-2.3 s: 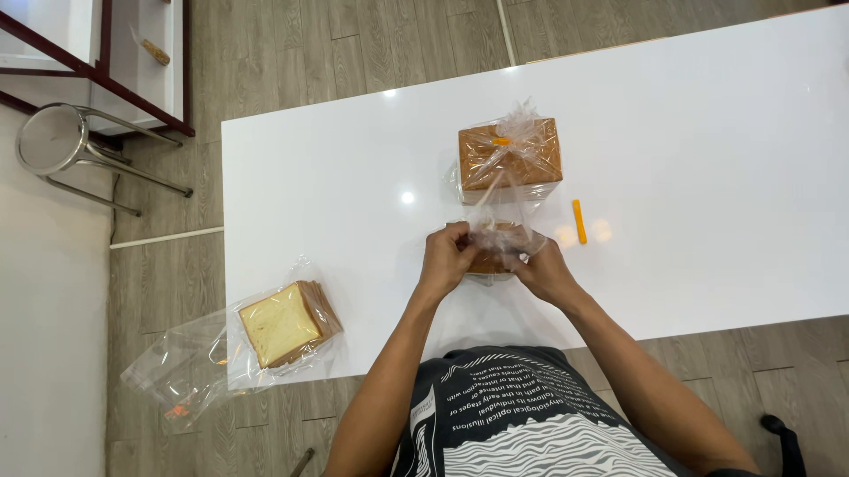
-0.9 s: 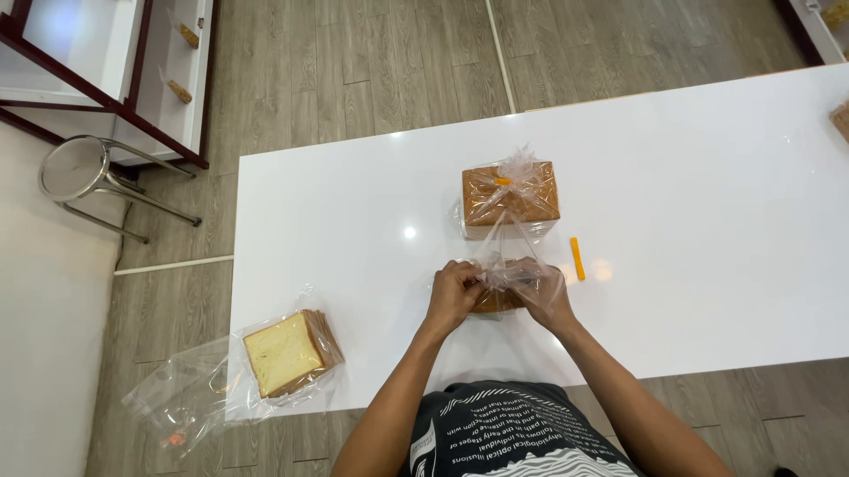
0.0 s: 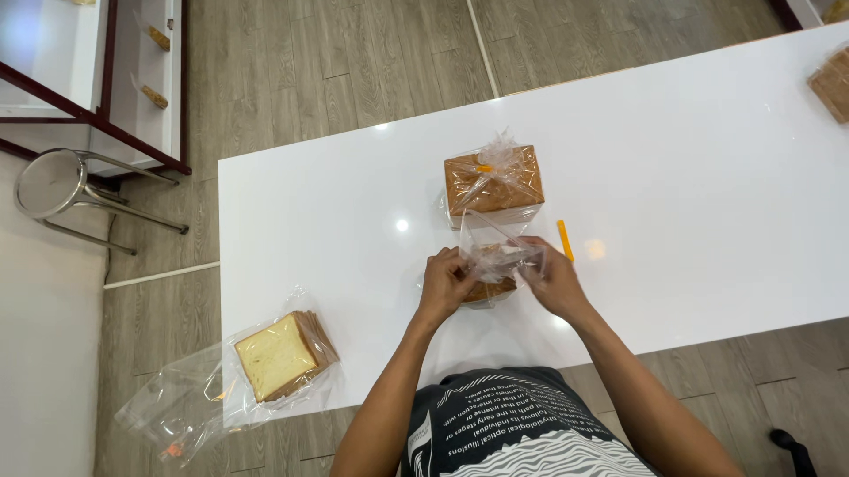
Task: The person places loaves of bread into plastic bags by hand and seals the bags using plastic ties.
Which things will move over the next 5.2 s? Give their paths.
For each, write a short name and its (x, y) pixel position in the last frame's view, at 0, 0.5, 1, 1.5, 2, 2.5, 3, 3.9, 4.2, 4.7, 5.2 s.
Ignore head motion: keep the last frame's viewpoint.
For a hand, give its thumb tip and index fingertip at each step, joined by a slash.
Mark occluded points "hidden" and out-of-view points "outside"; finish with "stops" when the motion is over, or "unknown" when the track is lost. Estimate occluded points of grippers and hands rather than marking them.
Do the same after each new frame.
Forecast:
orange plastic tie: (565, 241) (565, 241) (552, 229) (560, 254) (488, 255) hidden hidden hidden hidden hidden (492, 271)
left hand: (485, 269)/(473, 281) (487, 276)/(471, 289) (484, 275)/(471, 287) (484, 274)/(474, 287) (484, 277)/(476, 289) (485, 275)/(473, 287) (479, 280)/(472, 286) (467, 283)/(478, 276) (465, 284)/(474, 265) (462, 281)/(467, 281) (480, 281)/(477, 277)
right hand: (521, 264)/(511, 241) (564, 266)/(568, 270) (553, 240)/(562, 244) (561, 267)/(561, 262) (499, 268)/(503, 275) (499, 272)/(500, 279) (485, 277)/(488, 274) (480, 283)/(483, 279) (484, 283)/(488, 277) (491, 269)/(488, 264) (498, 275)/(502, 266)

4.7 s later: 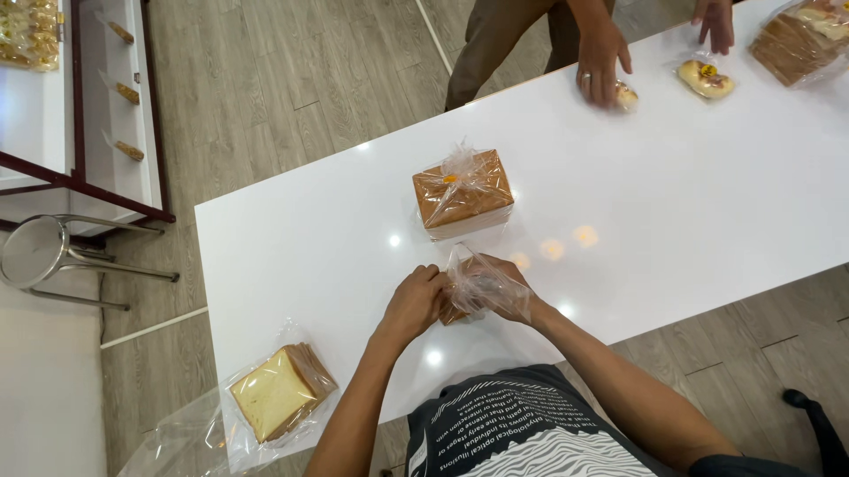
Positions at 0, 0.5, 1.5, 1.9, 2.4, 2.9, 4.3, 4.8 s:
left hand: (442, 293)/(446, 292) (458, 290)/(455, 287) (457, 291)/(455, 295) (455, 295)/(454, 297) (455, 302)/(453, 308) (451, 298)/(450, 307) (492, 289)/(478, 262) (487, 287)/(477, 273)
right hand: (464, 278)/(460, 273) (473, 283)/(476, 273) (469, 294)/(473, 278) (472, 293)/(471, 280) (469, 300)/(468, 294) (480, 297)/(478, 288) (474, 284)/(475, 278) (482, 278)/(470, 274)

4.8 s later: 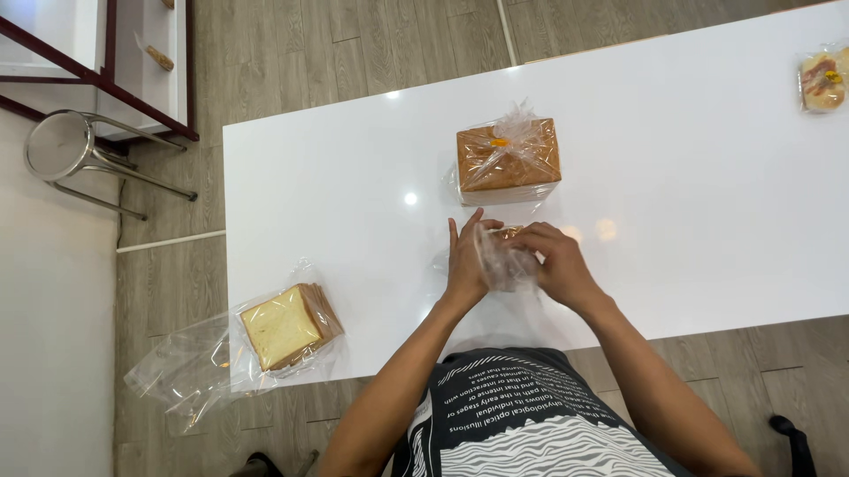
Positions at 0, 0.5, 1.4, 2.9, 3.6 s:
left hand: (516, 263)/(508, 246) (510, 280)/(497, 241) (489, 293)/(463, 226) (466, 279)/(440, 231) (454, 262)/(460, 239)
right hand: (515, 253)/(505, 246) (522, 269)/(520, 235) (506, 288)/(534, 221) (566, 275)/(599, 230) (574, 271)/(564, 252)

